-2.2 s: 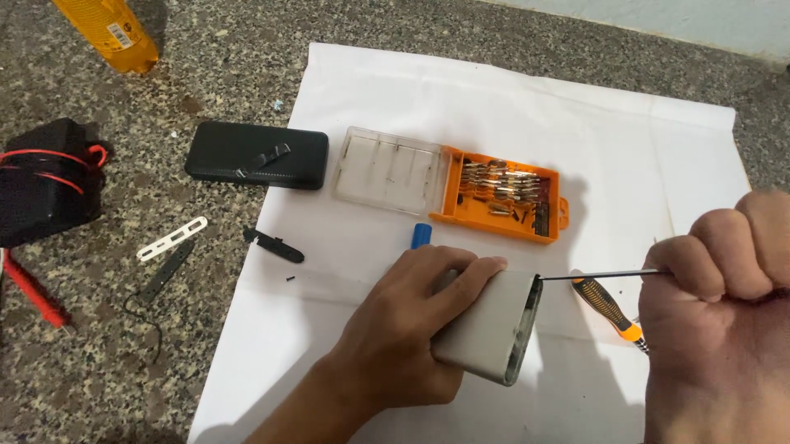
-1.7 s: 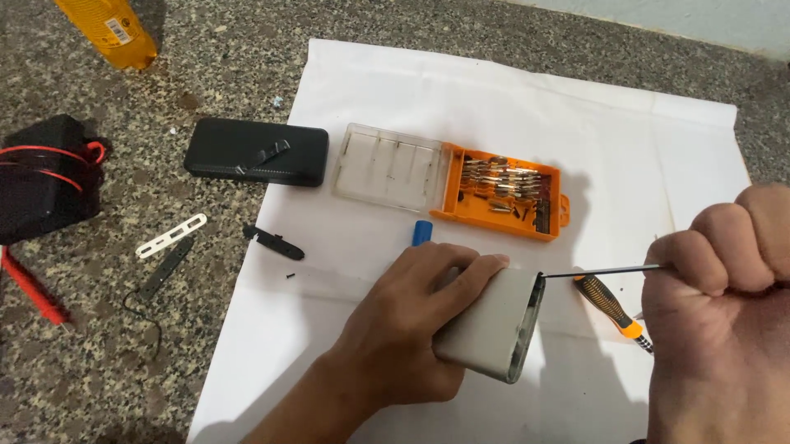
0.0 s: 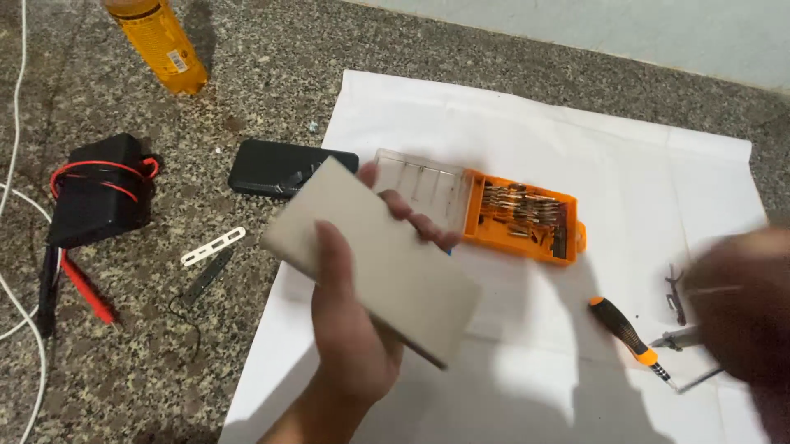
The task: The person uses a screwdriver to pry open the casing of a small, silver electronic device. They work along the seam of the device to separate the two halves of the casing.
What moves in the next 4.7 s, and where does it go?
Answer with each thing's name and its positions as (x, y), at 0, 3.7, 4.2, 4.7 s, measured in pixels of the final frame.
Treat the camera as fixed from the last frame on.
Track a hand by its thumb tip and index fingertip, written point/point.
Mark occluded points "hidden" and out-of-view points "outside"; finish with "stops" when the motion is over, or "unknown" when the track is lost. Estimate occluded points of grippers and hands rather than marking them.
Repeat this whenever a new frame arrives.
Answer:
silver power bank: (374, 261) (521, 373) (511, 366) (517, 379)
screwdriver with long metal shaft: (712, 372) hidden hidden (672, 358)
left hand: (322, 225)/(373, 169) (593, 403)/(548, 297) (582, 378)/(540, 292) (580, 380)/(551, 311)

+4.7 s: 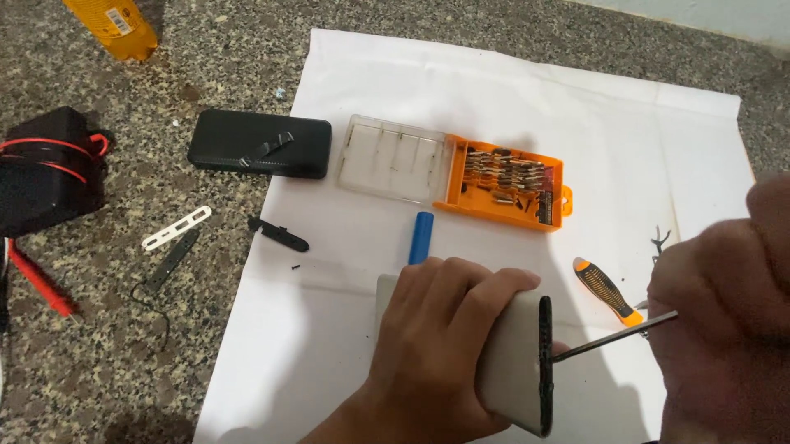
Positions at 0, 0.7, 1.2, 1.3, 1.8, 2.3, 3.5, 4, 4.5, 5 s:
silver power bank: (494, 352) (505, 365) (505, 364) (501, 359) (501, 349) (498, 358) (470, 314) (473, 304) (461, 295) (458, 287)
screwdriver with long metal shaft: (654, 322) (644, 320) (642, 312) (652, 320) (656, 358) (646, 330) hidden hidden (548, 305) (501, 296)
left hand: (559, 348)/(528, 279) (549, 349)/(542, 294) (564, 357)/(541, 293) (561, 354)/(537, 289) (555, 347)/(530, 276) (553, 352)/(537, 291) (532, 308)/(490, 242) (487, 311)/(478, 234) (458, 305)/(454, 224) (452, 305)/(441, 222)
right hand: outside outside outside outside outside/(775, 388) outside unknown

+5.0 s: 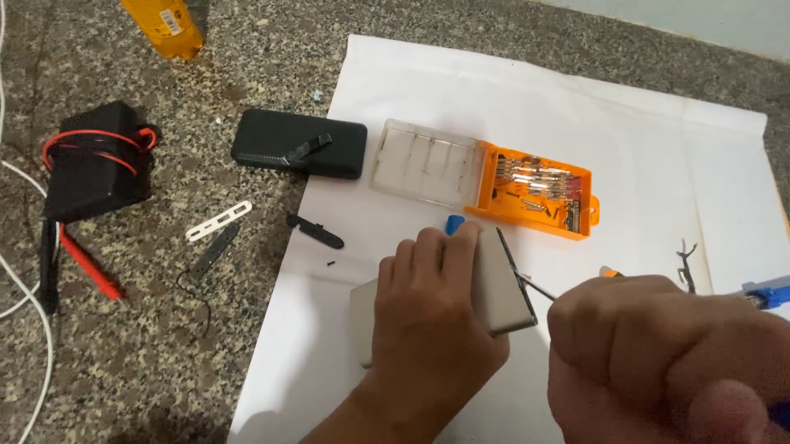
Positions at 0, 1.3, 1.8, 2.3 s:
silver power bank: (485, 290) (503, 312) (506, 317) (504, 322)
screwdriver with long metal shaft: (551, 297) (642, 323) hidden hidden
left hand: (478, 307)/(473, 226) (524, 302)/(519, 245) (566, 306)/(526, 252) (579, 315)/(531, 257)
right hand: (742, 405)/(700, 404) outside unknown

